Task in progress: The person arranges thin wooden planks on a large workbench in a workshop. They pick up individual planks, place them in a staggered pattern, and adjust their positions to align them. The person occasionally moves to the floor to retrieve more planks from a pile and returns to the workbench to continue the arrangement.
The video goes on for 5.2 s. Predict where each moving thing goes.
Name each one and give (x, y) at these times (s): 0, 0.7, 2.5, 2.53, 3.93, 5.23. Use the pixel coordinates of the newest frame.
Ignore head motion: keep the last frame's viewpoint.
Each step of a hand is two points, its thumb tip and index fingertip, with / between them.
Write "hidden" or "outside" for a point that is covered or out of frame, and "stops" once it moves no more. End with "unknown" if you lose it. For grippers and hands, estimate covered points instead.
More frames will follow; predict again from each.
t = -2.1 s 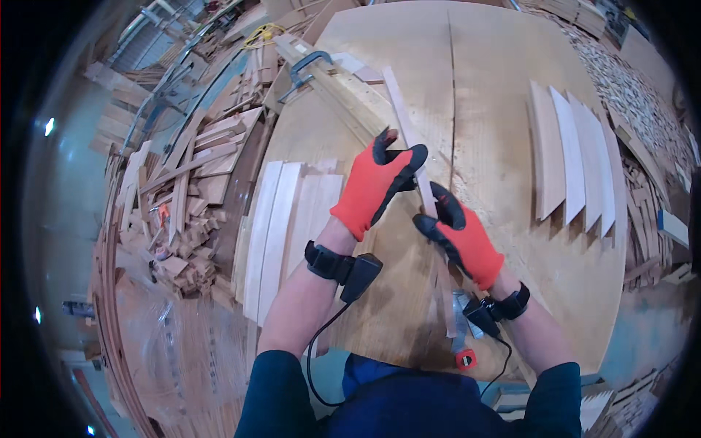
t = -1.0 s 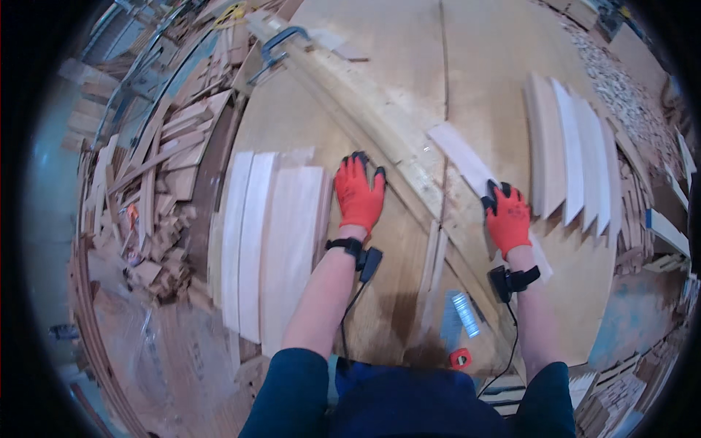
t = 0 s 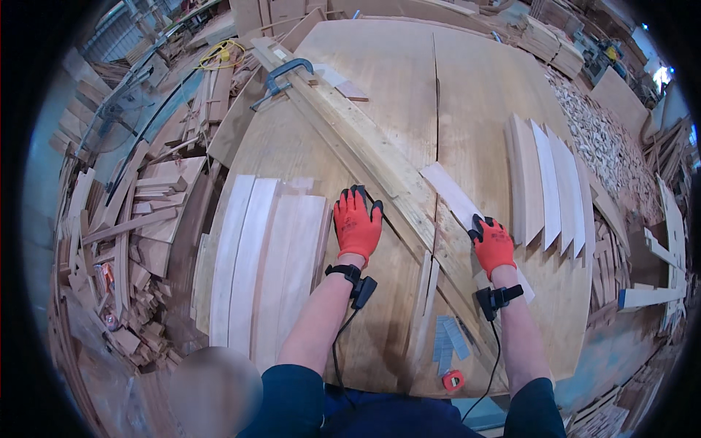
thin pale wooden plank: (480, 227) (480, 224) (464, 304) (456, 307) (456, 345) (375, 236)
sliding plywood saw table with diagonal fence: (436, 184) (441, 181) (420, 269) (414, 270) (445, 353) (410, 281)
left hand: (377, 207)/(356, 188) (382, 203)/(363, 183) (352, 289)/(330, 266) (347, 285)/(325, 261) (496, 305)/(498, 255) (365, 257)/(361, 232)
right hand: (474, 241)/(480, 222) (477, 236)/(484, 219) (457, 312)/(470, 301) (450, 315)/(463, 302) (463, 404)/(485, 387) (423, 298)/(433, 276)

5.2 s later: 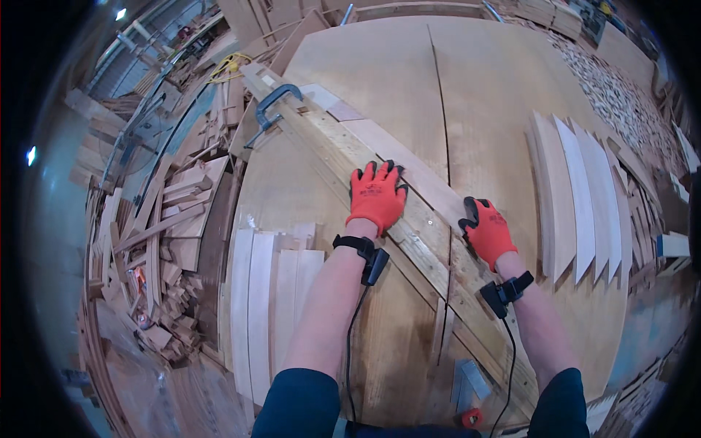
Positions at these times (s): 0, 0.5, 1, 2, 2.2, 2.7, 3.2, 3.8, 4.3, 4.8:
thin pale wooden plank: (407, 166) (408, 165) (418, 155) (422, 148) (420, 150) (411, 156) (408, 163) (403, 160) (403, 156) (416, 156)
left hand: (401, 189)/(393, 167) (392, 179)/(387, 161) (400, 178)/(395, 158) (402, 173)/(397, 151) (403, 174)/(397, 154) (394, 177)/(387, 157) (397, 184)/(390, 165) (402, 186)/(392, 164) (403, 187)/(385, 162) (404, 186)/(385, 162)
right hand: (465, 225)/(471, 201) (475, 274)/(482, 262) (469, 287)/(482, 277) (473, 282)/(484, 273) (473, 283)/(485, 274) (475, 285)/(487, 278) (454, 223)/(476, 207) (547, 141)/(569, 119) (424, 194)/(434, 167) (445, 201)/(452, 173)

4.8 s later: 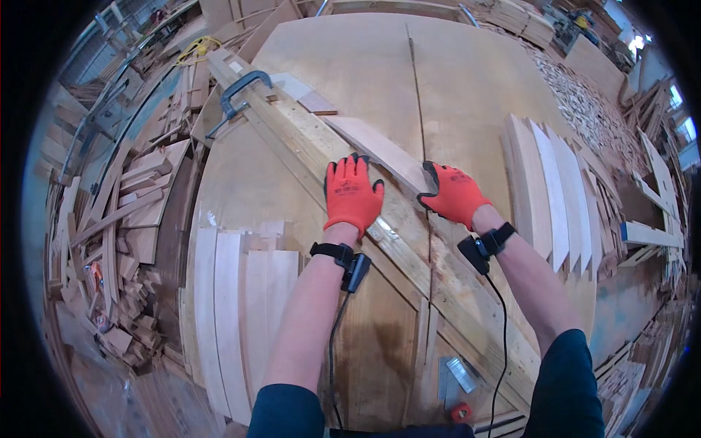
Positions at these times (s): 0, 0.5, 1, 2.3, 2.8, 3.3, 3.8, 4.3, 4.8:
thin pale wooden plank: (386, 153) (602, 162) (577, 170) hidden hidden hidden (521, 120) stops
left hand: (378, 184)/(358, 158) (375, 186)/(357, 163) (367, 200)/(351, 172) (425, 369)/(437, 341) (535, 425)/(546, 404) (582, 390)/(581, 371) (581, 337)/(574, 318) (578, 335)/(564, 331) (567, 336)/(555, 337)
right hand: (423, 200)/(430, 171) (602, 166)/(621, 151) (584, 181)/(593, 171) (577, 432)/(578, 423) outside (604, 399)/(604, 392) (634, 325)/(635, 316) (639, 265)/(636, 256) (615, 207)/(608, 199)

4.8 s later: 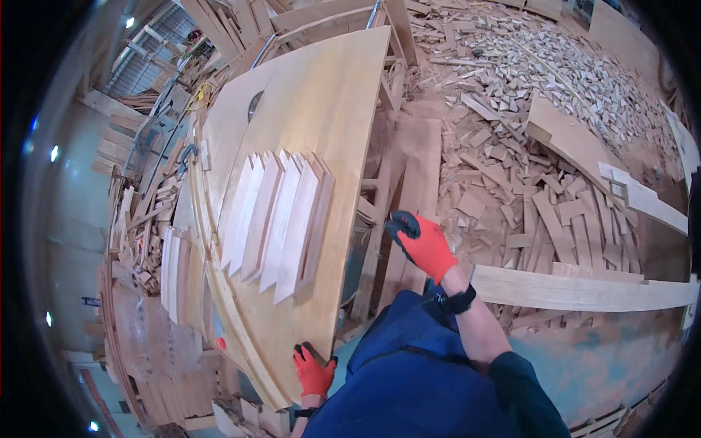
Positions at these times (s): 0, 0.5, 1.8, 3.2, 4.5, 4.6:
thin pale wooden plank: (480, 107) (480, 107) (480, 107) (465, 103) (257, 101) (251, 109)
left hand: (336, 362)/(303, 346) (330, 357)/(304, 346) (358, 135)/(336, 115) (372, 129)/(337, 117) (337, 340)/(311, 356) (337, 339)/(310, 355)
right hand: (395, 233)/(397, 218) (376, 164)/(379, 158) (495, 140)/(501, 142) (478, 126)/(476, 128) (294, 116)/(291, 127) (292, 127)/(287, 135)

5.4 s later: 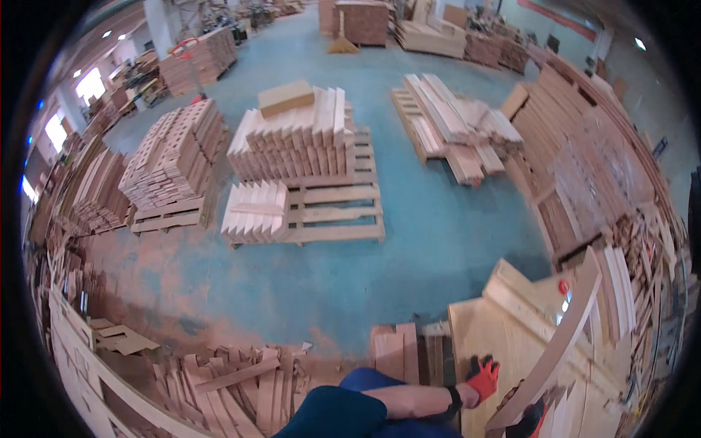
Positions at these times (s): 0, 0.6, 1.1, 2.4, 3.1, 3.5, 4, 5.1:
thin pale wooden plank: (562, 343) (557, 320) (549, 265) (590, 221) (533, 434) outside stops
left hand: (488, 385)/(491, 374) (479, 364)/(479, 361) (454, 371)/(473, 365) (567, 218)/(564, 219) (588, 285)/(595, 291) (583, 298)/(591, 305) (582, 292)/(586, 302) (531, 256)/(529, 265)
right hand: (526, 405)/(523, 394) (535, 386)/(525, 359) (520, 321)/(513, 306) (539, 208)/(551, 241) (520, 397)/(500, 423) (520, 436)/outside (542, 321)/(538, 330) (511, 292)/(509, 310)

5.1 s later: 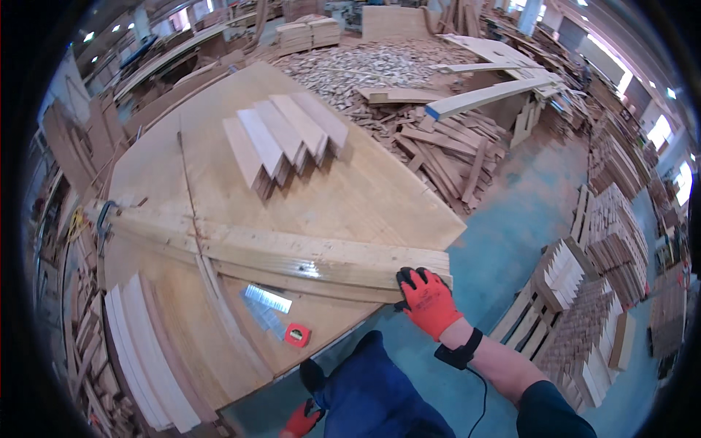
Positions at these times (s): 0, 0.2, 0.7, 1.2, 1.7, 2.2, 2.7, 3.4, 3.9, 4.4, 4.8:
thin pale wooden plank: (157, 353) (157, 353) (157, 353) (157, 353) (157, 353) (157, 353) (157, 353) (167, 342) (184, 302) (268, 213) (261, 216)
left hand: (319, 412)/(311, 402) (325, 411)/(319, 402) (334, 413)/(318, 409) (338, 418)/(330, 412) (335, 408)/(327, 403) (341, 415)/(336, 412) (284, 423)/(282, 416) (193, 384)/(161, 374) (179, 345)/(179, 350) (201, 270)/(188, 262) (198, 228)/(190, 220)
right hand: (403, 309)/(402, 279) (404, 307)/(401, 277) (403, 304)/(401, 272) (403, 304)/(402, 271) (402, 304)/(401, 273) (403, 303)/(405, 273) (403, 297)/(402, 265) (321, 247)/(332, 235) (215, 288)/(223, 274) (275, 236)/(277, 201) (277, 230)/(277, 204)

